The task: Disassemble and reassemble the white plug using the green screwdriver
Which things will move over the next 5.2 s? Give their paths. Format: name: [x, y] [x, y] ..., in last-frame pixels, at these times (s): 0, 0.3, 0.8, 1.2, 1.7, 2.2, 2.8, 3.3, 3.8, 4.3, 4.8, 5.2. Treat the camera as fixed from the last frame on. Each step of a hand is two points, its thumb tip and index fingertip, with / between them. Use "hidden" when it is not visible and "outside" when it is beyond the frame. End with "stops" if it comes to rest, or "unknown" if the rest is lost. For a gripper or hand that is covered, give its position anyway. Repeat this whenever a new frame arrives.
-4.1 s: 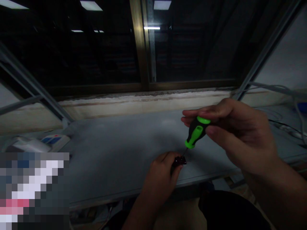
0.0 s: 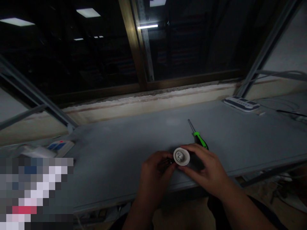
white and black socket plug: [180, 158] [184, 161] [185, 160] [184, 157] [176, 156] [176, 162] [174, 161] [174, 162] [171, 163] [176, 167] stops
left hand: [176, 165]/[176, 159] [185, 174]/[184, 167] [184, 173]/[181, 166] [181, 165]/[179, 160] [180, 166]/[168, 153] [179, 167]/[173, 156] [178, 164]/[172, 156] [178, 164]/[173, 156] [177, 167]/[172, 155] [178, 169]/[180, 162] [181, 169]/[179, 158] [180, 171]/[178, 157]
right hand: [180, 167]/[179, 151] [184, 164]/[179, 155] [184, 163]/[180, 155] [184, 159]/[180, 149] [181, 164]/[178, 151] [181, 168]/[180, 159] [182, 167]/[178, 156] [182, 165]/[180, 161] [181, 165]/[178, 152] [180, 167]/[182, 164] [181, 166]/[179, 159] [182, 168]/[180, 157]

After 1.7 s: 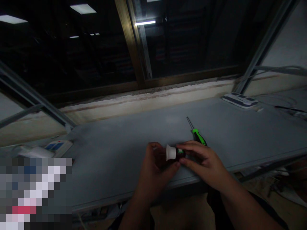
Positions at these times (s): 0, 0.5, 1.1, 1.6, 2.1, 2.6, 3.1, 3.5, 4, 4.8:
green and black screwdriver: [196, 132] [196, 132] [196, 132] [196, 132] [196, 132] [196, 132] [196, 132] [196, 132] [196, 132] [231, 132]
white and black socket plug: [175, 153] [174, 159] [172, 159] [172, 160] [169, 160] [174, 164] [174, 162] [174, 163] [162, 156] [163, 157]
left hand: [179, 163]/[166, 151] [178, 164]/[172, 154] [176, 162]/[170, 154] [176, 162]/[172, 154] [175, 165]/[170, 153] [177, 167]/[179, 159] [179, 166]/[177, 155] [178, 168]/[176, 154] [169, 159]/[161, 153] [170, 161]/[164, 155]
right hand: [180, 161]/[176, 149] [179, 166]/[178, 156] [181, 164]/[176, 153] [180, 162]/[178, 159] [179, 163]/[176, 150] [179, 164]/[180, 161] [180, 163]/[177, 157] [180, 165]/[178, 155] [189, 152]/[186, 143] [249, 127]/[248, 118]

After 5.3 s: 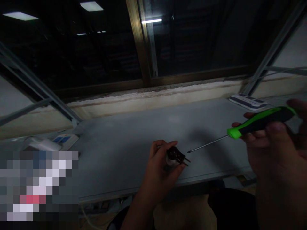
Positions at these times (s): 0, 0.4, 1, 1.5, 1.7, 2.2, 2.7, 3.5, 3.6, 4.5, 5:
green and black screwdriver: [240, 131] [217, 129] [197, 129] [193, 129] [191, 130] [189, 131] [191, 133] [192, 134] [192, 133] [189, 135] [189, 132]
white and black socket plug: [175, 157] [176, 159] [174, 160] [174, 158] [174, 159] [177, 159] [177, 161] stops
left hand: [181, 165]/[179, 148] [181, 165]/[177, 152] [179, 163]/[177, 152] [179, 162]/[176, 155] [179, 161]/[175, 155] [183, 162]/[182, 151] [183, 164]/[184, 155] [184, 165]/[185, 157] stops
right hand: [262, 126]/[296, 104] [223, 128]/[265, 96] [200, 126]/[215, 95] [192, 126]/[203, 100] [191, 127]/[201, 101] [186, 128]/[197, 102] [191, 128]/[204, 101] [191, 130]/[202, 104] [191, 131]/[203, 105] [190, 119]/[205, 116] [200, 103]/[201, 104]

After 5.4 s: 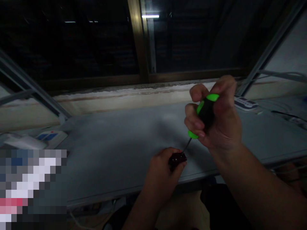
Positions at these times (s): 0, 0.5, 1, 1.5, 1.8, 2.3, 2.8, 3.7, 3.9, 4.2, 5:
green and black screwdriver: [197, 128] [193, 127] [193, 127] [196, 129] [195, 125] [198, 123] [203, 125] [209, 121] [212, 119] [209, 120] [208, 117]
white and black socket plug: [177, 160] [177, 160] [177, 161] [177, 160] [177, 160] [177, 160] [177, 160] [176, 157] [175, 157] [171, 154] [167, 151]
left hand: [185, 164]/[183, 156] [184, 164]/[183, 156] [184, 164]/[184, 156] [184, 163]/[183, 156] [184, 164]/[184, 157] [184, 164]/[184, 156] [184, 164]/[184, 156] [182, 155]/[183, 154] [179, 151]/[181, 159] [174, 148]/[177, 152] [170, 145]/[173, 143]
right hand: [224, 92]/[219, 97] [218, 90]/[212, 95] [213, 92]/[203, 96] [216, 89]/[202, 95] [221, 87]/[211, 94] [228, 85]/[215, 91] [237, 84]/[222, 91] [247, 85]/[233, 95] [249, 89]/[235, 96] [228, 105]/[227, 111] [222, 113]/[217, 112]

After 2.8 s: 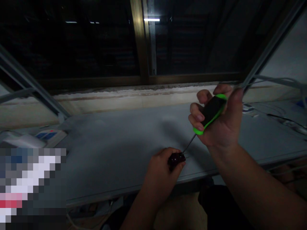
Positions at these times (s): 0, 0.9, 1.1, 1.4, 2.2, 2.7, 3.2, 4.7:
green and black screwdriver: [201, 126] [207, 122] [210, 120] [208, 121] [206, 119] hidden hidden [190, 128]
white and black socket plug: [176, 160] [175, 157] [175, 157] [170, 154] [167, 151] [162, 148] [160, 147] [164, 148]
left hand: [183, 164]/[183, 156] [181, 155]/[182, 154] [178, 151]/[180, 159] [174, 148]/[176, 152] [170, 145]/[172, 143] [167, 142]/[168, 140] [170, 142]/[168, 142] [171, 149]/[174, 147]
right hand: [233, 88]/[220, 94] [243, 89]/[230, 98] [245, 93]/[232, 99] [226, 107]/[224, 113] [220, 115]/[216, 114] unknown

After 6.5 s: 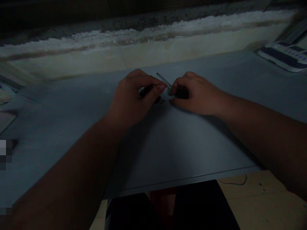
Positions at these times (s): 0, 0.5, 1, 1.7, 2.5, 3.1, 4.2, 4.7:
green and black screwdriver: [172, 90] [175, 88] [180, 76] [186, 67] [181, 70] [183, 59] [214, 41] [220, 61]
white and black socket plug: [149, 93] [147, 96] [147, 96] [141, 87] [139, 82] [139, 83] [146, 92] [146, 93]
left hand: [163, 88]/[166, 89] [161, 101]/[157, 99] [158, 103]/[158, 101] [148, 91]/[154, 78] [145, 89]/[143, 68] [143, 89]/[142, 71] [152, 99]/[155, 85] [151, 98]/[158, 89]
right hand: [173, 102]/[171, 94] [176, 106]/[172, 90] [190, 73]/[186, 76] [186, 84]/[184, 75] [184, 87]/[182, 78] [195, 68]/[191, 60] [236, 33]/[252, 5] unknown

